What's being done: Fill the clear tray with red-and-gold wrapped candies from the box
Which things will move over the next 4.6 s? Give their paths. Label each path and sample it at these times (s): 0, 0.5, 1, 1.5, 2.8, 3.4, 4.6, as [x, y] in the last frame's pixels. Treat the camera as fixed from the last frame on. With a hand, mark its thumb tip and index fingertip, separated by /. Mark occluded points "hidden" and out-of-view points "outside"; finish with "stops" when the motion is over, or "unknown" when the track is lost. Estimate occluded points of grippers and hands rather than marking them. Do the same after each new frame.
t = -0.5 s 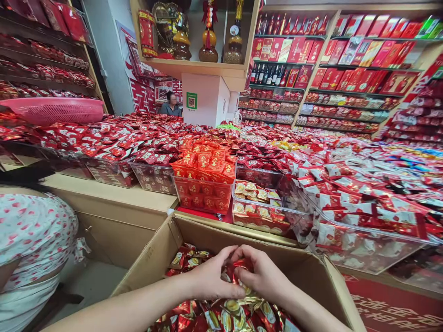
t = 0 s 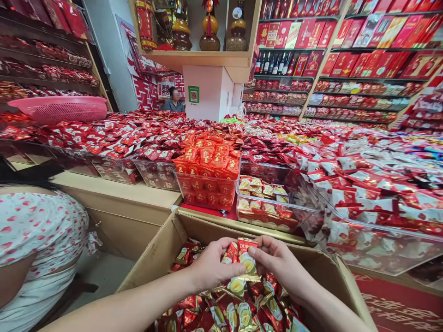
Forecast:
handful of red-and-gold wrapped candies: [235, 262] [232, 258] [235, 263] [235, 268] [227, 249] stops
red-and-gold wrapped candy: [247, 258] [250, 249] [255, 176] hidden hidden hidden hidden
red-and-gold wrapped candy: hidden hidden hidden hidden hidden [238, 241] [243, 227]
left hand: [248, 271]/[246, 248] [244, 267]/[241, 241] [244, 275]/[240, 251] [242, 284]/[241, 258] [234, 245]/[230, 239] [241, 259]/[236, 240] [234, 264]/[235, 245]
right hand: [250, 248]/[253, 255] [250, 253]/[250, 250] [255, 177]/[261, 173] [250, 204]/[249, 202] [248, 177]/[254, 181] [236, 244]/[238, 241] [243, 231]/[241, 226]

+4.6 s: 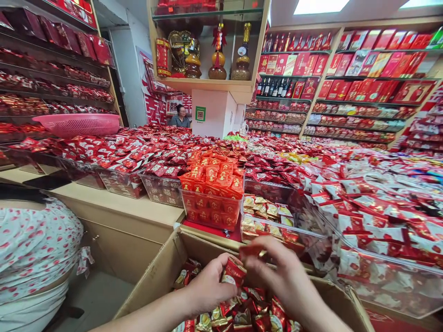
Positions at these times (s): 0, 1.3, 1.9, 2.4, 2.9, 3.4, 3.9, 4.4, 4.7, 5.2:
handful of red-and-gold wrapped candies: [233, 274] [241, 295] [238, 270] [239, 263] [280, 190] hidden hidden hidden hidden hidden
left hand: [240, 292]/[240, 269] [242, 321]/[250, 288] [246, 284]/[242, 260] [247, 276]/[237, 271] [239, 269]/[239, 268] [243, 321]/[250, 307] [239, 330]/[248, 319] outside/[245, 323] outside/[239, 328] outside
right hand: [250, 256]/[248, 249] [265, 226]/[263, 225] [251, 257]/[252, 252] [245, 293]/[240, 266] [279, 196]/[277, 189] [270, 212]/[270, 203] [267, 206]/[261, 195] [266, 204]/[257, 195] [269, 202]/[259, 190] [234, 330]/[216, 320]

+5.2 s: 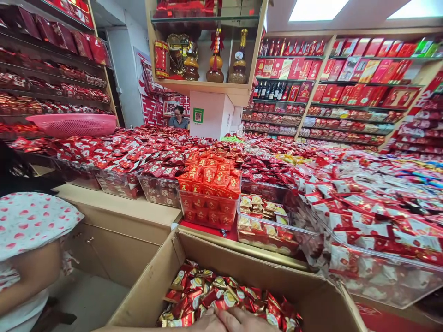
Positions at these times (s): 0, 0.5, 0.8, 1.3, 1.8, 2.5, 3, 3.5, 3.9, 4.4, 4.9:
handful of red-and-gold wrapped candies: hidden [232, 319] [233, 293] [234, 297] [232, 279] [230, 278] [230, 286] [230, 286] [230, 280] [230, 298] [226, 301]
red-and-gold wrapped candy: hidden hidden [252, 277] [251, 296] [251, 270] [269, 211] hidden hidden hidden hidden hidden
red-and-gold wrapped candy: hidden hidden hidden hidden hidden hidden hidden hidden hidden [239, 269] [267, 221]
left hand: outside outside/[237, 317] [229, 279]/[237, 267] [244, 291]/[251, 278] [239, 274]/[242, 256] [235, 268]/[235, 260] [237, 280]/[237, 270] [238, 278]/[238, 271] [237, 271]/[247, 271] [238, 263]/[245, 271] [230, 254]/[238, 264]

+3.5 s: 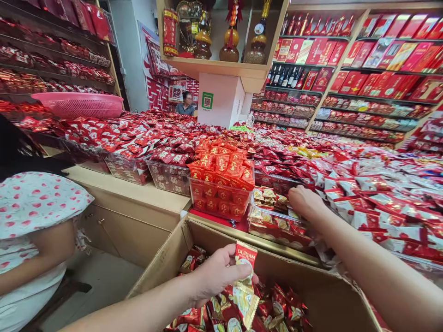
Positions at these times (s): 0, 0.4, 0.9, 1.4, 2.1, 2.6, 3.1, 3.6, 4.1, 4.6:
handful of red-and-gold wrapped candies: [244, 277] [245, 271] [245, 288] [241, 291] [241, 299] [241, 299] [258, 248] [261, 266] [298, 197] hidden
red-and-gold wrapped candy: hidden hidden [253, 261] [288, 214] hidden hidden hidden hidden hidden hidden
left hand: [254, 270]/[252, 262] [255, 263]/[263, 263] [253, 255]/[260, 263] [245, 246]/[252, 255] [256, 271]/[258, 273] [250, 269]/[254, 270] [260, 248]/[253, 225] [260, 249]/[253, 240] [248, 236]/[252, 244] [258, 260]/[255, 262]
right hand: [295, 196]/[290, 198] [253, 293]/[247, 258] [271, 279]/[258, 266] [297, 229]/[295, 225] [287, 196]/[284, 196] [284, 201]/[280, 191] [269, 253]/[263, 237] [268, 285]/[263, 255] [304, 211]/[301, 196] [293, 217]/[289, 221]

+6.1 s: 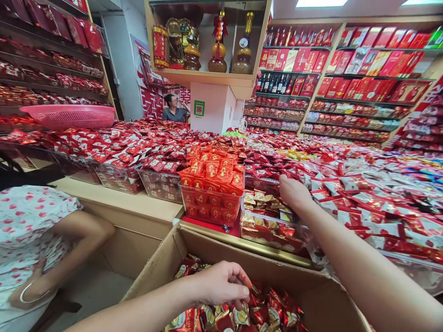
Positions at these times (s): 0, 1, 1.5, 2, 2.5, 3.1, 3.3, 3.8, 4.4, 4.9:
handful of red-and-gold wrapped candies: hidden hidden [231, 308] [242, 293] [241, 269] [236, 260] [234, 261] [226, 258] [229, 260] [226, 263]
red-and-gold wrapped candy: hidden hidden hidden hidden hidden hidden hidden [242, 259] [250, 258] [252, 254]
left hand: [249, 297]/[250, 292] outside outside/[230, 318] [242, 313]/[252, 284] [257, 284]/[259, 283] [248, 261]/[248, 259] [243, 253]/[242, 262] [238, 242]/[239, 258] [247, 259]/[247, 249] [246, 252]/[248, 260]
right hand: [283, 186]/[281, 184] outside/[234, 299] [253, 326]/[239, 310] [244, 279]/[243, 281] [245, 264]/[246, 264] [249, 262]/[250, 266] [246, 266]/[251, 270] [248, 277]/[245, 252] [266, 273]/[258, 263] [269, 275]/[260, 273]

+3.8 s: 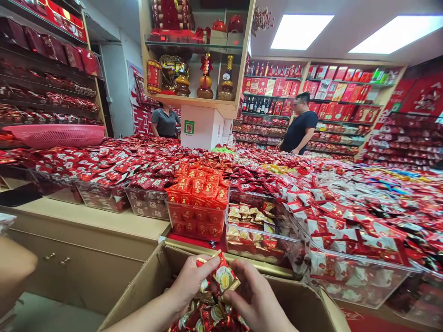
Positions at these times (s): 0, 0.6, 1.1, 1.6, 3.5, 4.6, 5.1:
handful of red-and-gold wrapped candies: [210, 275] [211, 276] [209, 279] [209, 283] stops
red-and-gold wrapped candy: [225, 275] [231, 272] [234, 268] [240, 254] hidden hidden hidden
left hand: [222, 257]/[223, 274] [228, 273]/[230, 264] [227, 266]/[230, 275] [216, 256]/[224, 264] [219, 263]/[224, 273] stops
right hand: [230, 293]/[228, 267] [246, 286]/[238, 276] [249, 288]/[241, 286] [253, 264]/[247, 263] [271, 225]/[264, 216] [259, 225]/[259, 212] [262, 224]/[263, 209]

